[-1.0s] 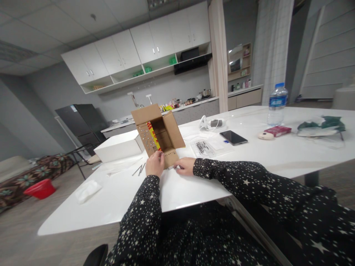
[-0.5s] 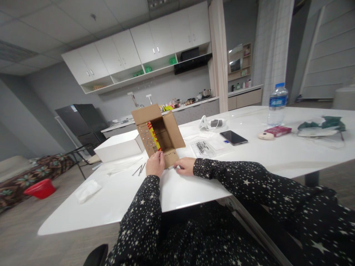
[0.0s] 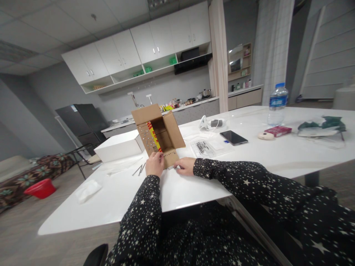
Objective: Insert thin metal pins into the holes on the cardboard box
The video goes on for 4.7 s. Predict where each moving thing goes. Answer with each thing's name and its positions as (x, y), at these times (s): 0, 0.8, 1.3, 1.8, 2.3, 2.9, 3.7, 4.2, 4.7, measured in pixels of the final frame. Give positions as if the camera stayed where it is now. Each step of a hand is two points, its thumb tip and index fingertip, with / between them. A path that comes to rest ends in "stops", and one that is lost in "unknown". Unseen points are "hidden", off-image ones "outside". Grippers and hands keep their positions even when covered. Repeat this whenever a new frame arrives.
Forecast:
left hand: (163, 156)/(163, 154) (163, 157)/(164, 156) (165, 159)/(166, 158) (172, 165)/(173, 165) (172, 167)/(173, 167) (171, 167)/(172, 167) (171, 168)/(173, 167) (171, 168)/(172, 168) (172, 164)/(172, 165)

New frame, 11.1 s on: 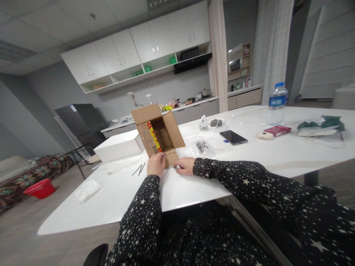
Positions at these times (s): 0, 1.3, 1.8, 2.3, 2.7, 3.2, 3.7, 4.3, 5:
left hand: (164, 156)/(165, 156) (165, 156)/(165, 152) (164, 155)/(165, 153) (172, 161)/(172, 162) (171, 163)/(173, 164) (172, 165)/(173, 166) (171, 167)/(172, 167) (172, 166)/(172, 166) (168, 158)/(169, 153)

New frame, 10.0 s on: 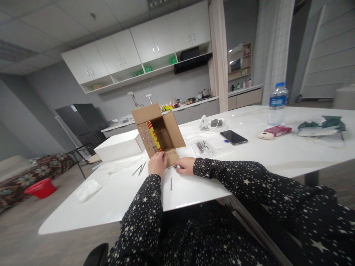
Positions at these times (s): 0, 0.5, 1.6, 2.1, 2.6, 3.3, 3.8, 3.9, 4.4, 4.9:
left hand: (165, 156)/(166, 154) (165, 155)/(165, 153) (164, 155)/(165, 155) (165, 157)/(166, 156) (166, 158)/(167, 156) (171, 162)/(172, 162) (173, 164)/(173, 166) (173, 165)/(173, 166) (173, 165)/(173, 166) (170, 159)/(169, 159)

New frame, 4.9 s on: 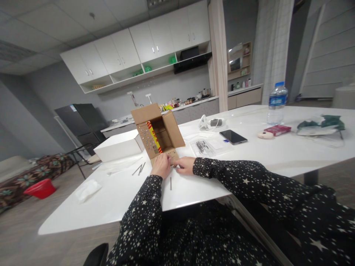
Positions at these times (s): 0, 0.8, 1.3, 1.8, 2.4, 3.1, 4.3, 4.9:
left hand: (169, 159)/(169, 159) (170, 157)/(170, 156) (169, 159)/(169, 158) (168, 158)/(169, 156) (166, 156)/(167, 156) (166, 156)/(167, 155) (167, 156)/(167, 153) (171, 157)/(166, 148)

